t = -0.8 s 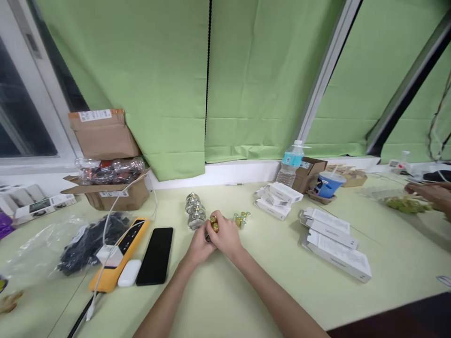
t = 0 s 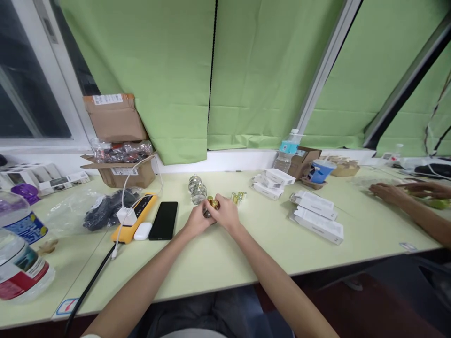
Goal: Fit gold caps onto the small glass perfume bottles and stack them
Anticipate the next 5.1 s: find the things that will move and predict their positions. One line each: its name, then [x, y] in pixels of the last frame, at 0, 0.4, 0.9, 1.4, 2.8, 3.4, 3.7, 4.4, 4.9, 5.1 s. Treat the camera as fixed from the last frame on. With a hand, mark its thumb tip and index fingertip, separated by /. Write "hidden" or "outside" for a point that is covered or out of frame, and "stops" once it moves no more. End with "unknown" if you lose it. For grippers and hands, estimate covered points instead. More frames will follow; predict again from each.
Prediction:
gold bottle cap: [214, 204] [212, 201] [209, 199] [208, 198] [209, 199] [209, 197] [209, 197] [208, 200] [210, 195] [211, 194]

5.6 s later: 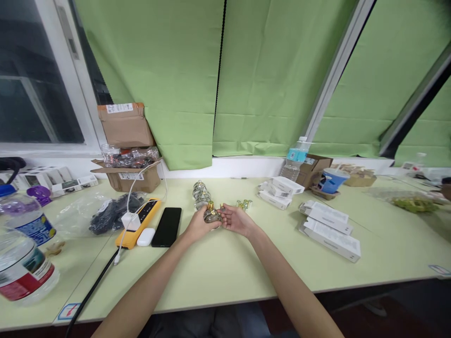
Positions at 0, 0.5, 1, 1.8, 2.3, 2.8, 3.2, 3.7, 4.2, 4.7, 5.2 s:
small glass perfume bottle: [211, 216] [212, 217] [211, 217] [213, 223] stops
gold bottle cap: [222, 207] [227, 214] [243, 217] [243, 213] stops
gold sprayer collar: [210, 207] [210, 207] [210, 207] [217, 211] [222, 211] stops
left hand: [221, 224]/[215, 212] [221, 224]/[214, 212] [220, 225]/[214, 213] [224, 235]/[222, 216] [225, 236]/[225, 217] stops
right hand: [222, 204]/[220, 212] [226, 219]/[227, 221] [241, 219]/[248, 226] [219, 218]/[217, 214] [223, 217]/[221, 219] [224, 216]/[221, 218] [223, 216]/[222, 219] [223, 216]/[222, 218] [223, 216]/[222, 216] [223, 215]/[221, 214] [223, 215]/[221, 209]

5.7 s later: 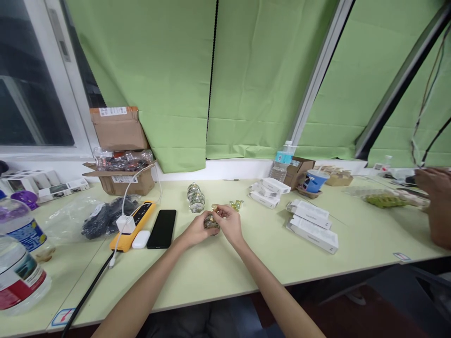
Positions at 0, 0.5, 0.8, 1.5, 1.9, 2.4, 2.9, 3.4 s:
small glass perfume bottle: [211, 223] [205, 218] [206, 217] [207, 216] [202, 217] [200, 221] [200, 217] [199, 215]
gold sprayer collar: [215, 207] [204, 203] [210, 200] [242, 213] stops
left hand: [219, 231]/[218, 217] [214, 223]/[211, 210] [214, 224]/[211, 210] [213, 224]/[210, 211] [207, 226]/[205, 211] [200, 210]/[190, 201] [185, 197]/[184, 195] [179, 190]/[184, 188]
right hand: [214, 212]/[214, 208] [205, 206]/[204, 202] [208, 204]/[209, 200] [242, 218]/[244, 216] [241, 219]/[242, 215] [217, 235]/[223, 207] [212, 197]/[207, 192] [215, 185]/[205, 185]

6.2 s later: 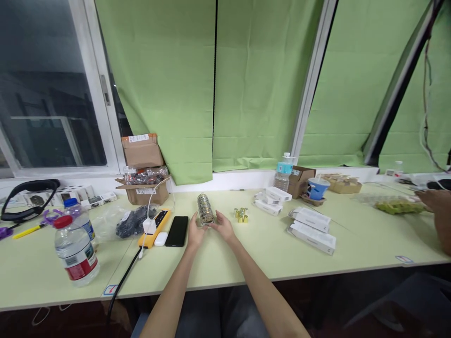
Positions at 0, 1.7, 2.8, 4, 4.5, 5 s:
left hand: [210, 225]/[200, 212] [215, 230]/[213, 218] stops

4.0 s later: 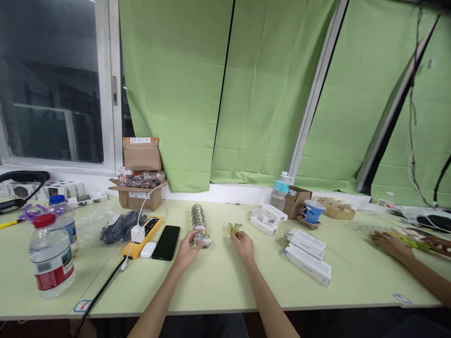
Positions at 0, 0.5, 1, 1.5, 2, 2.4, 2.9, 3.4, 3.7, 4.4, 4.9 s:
left hand: [205, 243]/[201, 232] [206, 242]/[202, 232] [205, 242]/[202, 232] [205, 242]/[202, 232] [205, 242]/[202, 232] [205, 237]/[203, 231] [204, 236]/[203, 231] [208, 242]/[205, 235] [209, 244]/[206, 237] [212, 250]/[212, 240] [212, 250]/[212, 241]
right hand: [233, 233]/[235, 238] [230, 237]/[229, 238] [225, 237]/[226, 235] [226, 237]/[226, 237] [221, 233]/[219, 229] [210, 227]/[208, 220] [208, 224]/[202, 220] [214, 222]/[213, 222] [215, 231]/[212, 229] [212, 235]/[210, 235] [211, 237]/[207, 233]

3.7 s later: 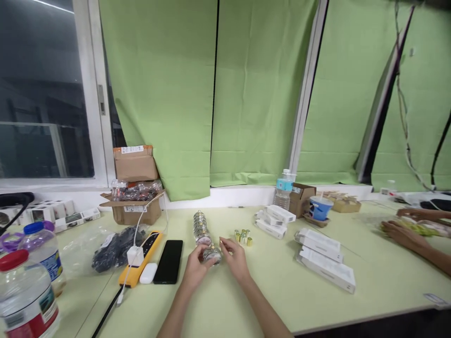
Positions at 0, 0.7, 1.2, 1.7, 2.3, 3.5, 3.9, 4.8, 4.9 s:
tiny gold spray nozzle: [221, 240] [218, 248] [217, 249] [217, 251] [217, 253] hidden hidden hidden hidden
left hand: [217, 260]/[213, 251] [221, 267]/[220, 255] [221, 268]/[220, 256] [221, 267]/[220, 256] [221, 267]/[220, 257] [216, 260]/[215, 250] [218, 264]/[215, 254] stops
right hand: [222, 244]/[218, 241] [220, 250]/[217, 249] [219, 253]/[214, 248] [219, 253]/[216, 251] [219, 254]/[216, 253] [216, 256]/[214, 243] [221, 245]/[221, 236] [216, 250]/[212, 243] [216, 250]/[212, 243]

